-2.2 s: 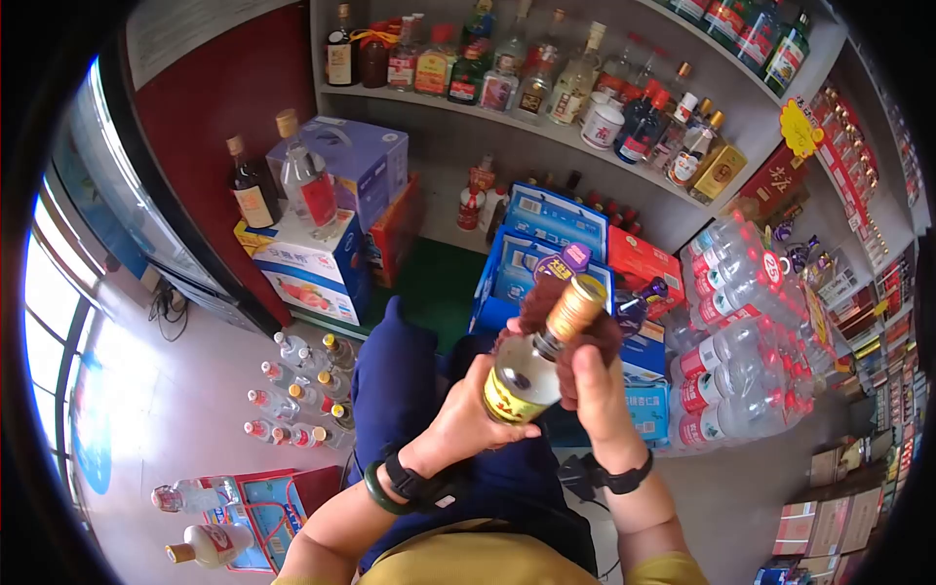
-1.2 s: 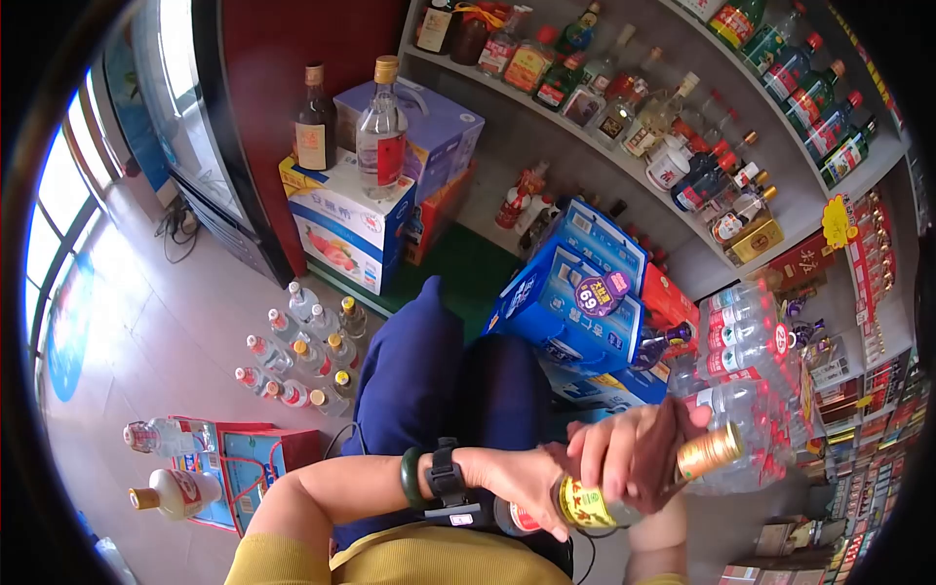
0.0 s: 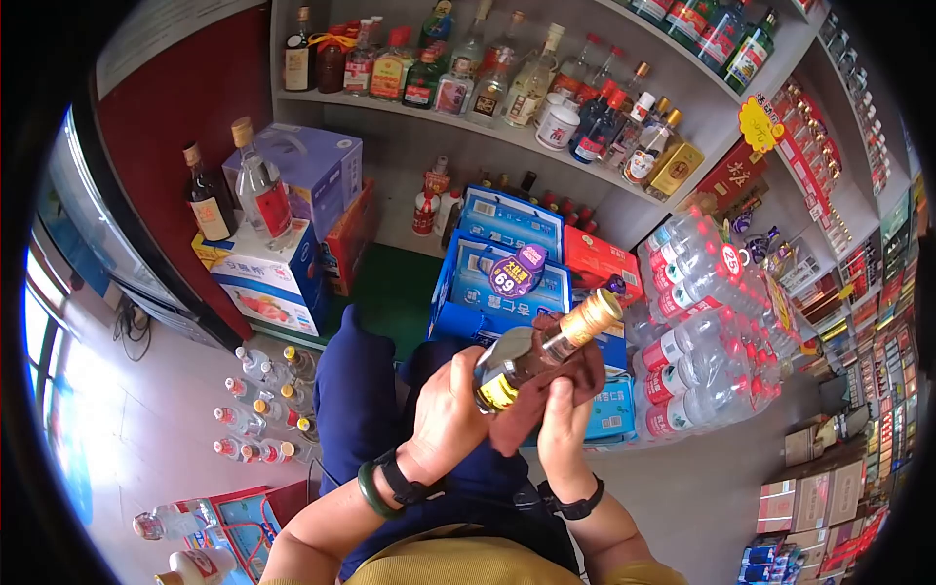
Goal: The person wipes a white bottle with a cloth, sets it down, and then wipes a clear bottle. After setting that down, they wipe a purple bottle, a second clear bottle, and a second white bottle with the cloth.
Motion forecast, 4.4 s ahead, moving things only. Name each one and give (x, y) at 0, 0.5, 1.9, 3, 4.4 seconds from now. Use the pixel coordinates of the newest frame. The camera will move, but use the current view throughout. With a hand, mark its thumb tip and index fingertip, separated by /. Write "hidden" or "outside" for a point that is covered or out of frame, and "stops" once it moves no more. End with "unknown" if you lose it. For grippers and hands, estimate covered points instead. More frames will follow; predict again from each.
clear bottle with yellow label and gold cap: (519, 369) (470, 328) (488, 348) (470, 372) (468, 372)
brown cloth: (553, 386) (564, 341) (528, 403) (505, 413) (503, 409)
left hand: (510, 395)/(482, 352) (506, 386)/(492, 331) (507, 360)/(487, 294) (449, 335)/(472, 289) (462, 377)/(478, 331)
right hand: (558, 379)/(571, 321) (566, 350)/(552, 298) (513, 433)/(482, 375) (496, 440)/(449, 408) (488, 424)/(455, 400)

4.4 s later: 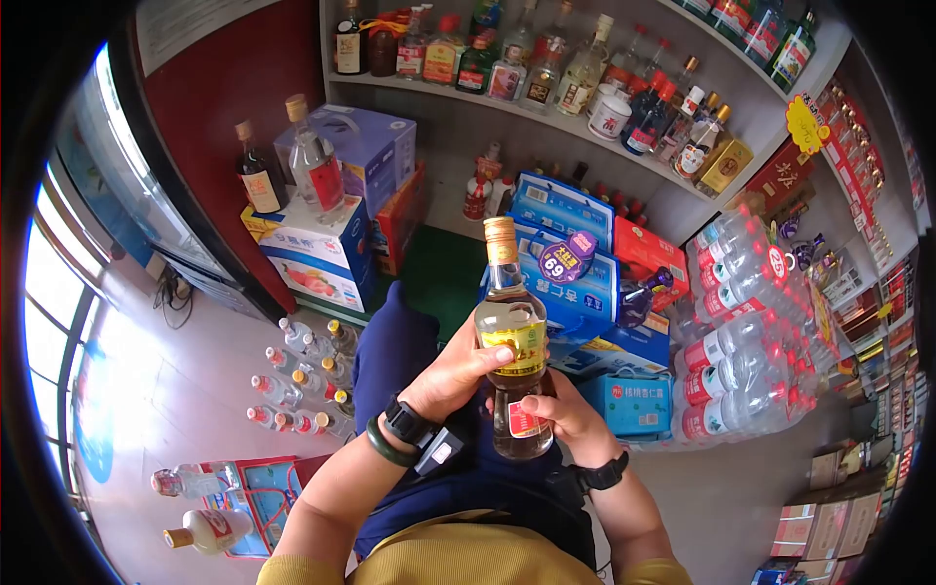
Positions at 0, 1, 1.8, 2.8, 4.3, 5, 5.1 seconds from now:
clear bottle with yellow label and gold cap: (513, 348) (444, 298) (493, 333) (678, 403) (700, 384) stops
brown cloth: (544, 389) (520, 394) (528, 424) (711, 411) (584, 315) (551, 282) (549, 284)
left hand: (508, 349)/(526, 309) (431, 280)/(425, 253) (543, 388)/(463, 291) (632, 396)/(645, 329) (495, 275)/(497, 243) (479, 184)/(478, 170) (484, 190)/(485, 168)
right hand: (528, 402)/(497, 377) (526, 392)/(537, 346) (556, 370)/(508, 395) (706, 393)/(712, 387) (618, 261)/(600, 249) (562, 286)/(554, 273) (560, 292)/(553, 277)

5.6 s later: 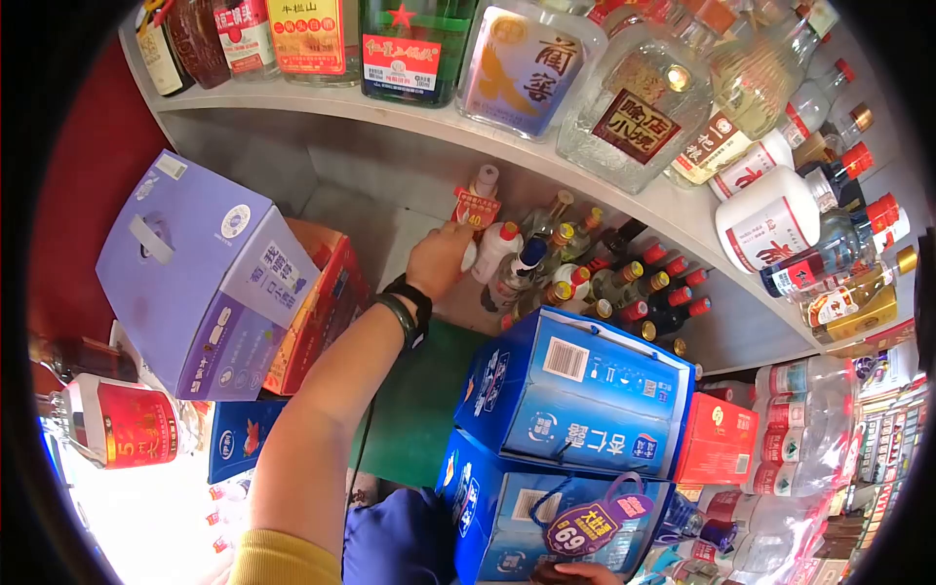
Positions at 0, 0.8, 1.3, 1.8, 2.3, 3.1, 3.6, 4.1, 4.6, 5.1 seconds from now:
brown cloth: (553, 575) outside outside outside outside outside outside outside outside outside
white bottle with red label and ribbon: (462, 254) (421, 549) outside outside outside outside outside outside outside outside
left hand: (454, 259)/(465, 233) (417, 577)/(434, 578) unknown
right hand: outside/(564, 562) outside outside outside outside unknown

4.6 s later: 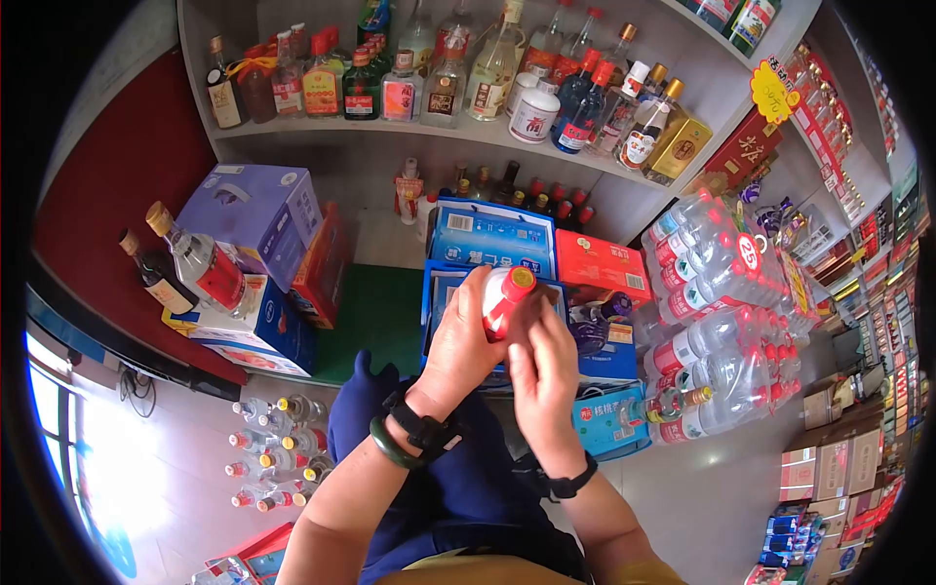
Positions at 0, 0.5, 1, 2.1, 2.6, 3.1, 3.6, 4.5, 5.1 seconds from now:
brown cloth: (526, 325) (531, 333) (541, 302) (537, 325) (526, 285) (543, 329) (526, 361) (543, 368) (516, 462)
white bottle with red label and ribbon: (502, 303) (505, 304) (505, 308) (497, 318) (505, 315) (507, 313) (505, 323) (481, 358) (489, 420)
left hand: (516, 333)/(484, 268) (518, 337)/(485, 268) (511, 350)/(485, 263) (501, 356)/(466, 281) (500, 354)/(489, 274) (518, 350)/(480, 281) (504, 367)/(494, 280) (519, 400)/(436, 302) (484, 517)/(450, 314)
right hand: (517, 342)/(530, 310) (538, 323)/(543, 302) (537, 272)/(520, 264) (547, 316)/(545, 282) (532, 273)/(509, 264) (550, 315)/(547, 280) (530, 294)/(507, 295) (523, 406)/(547, 351) (569, 399)/(499, 387)

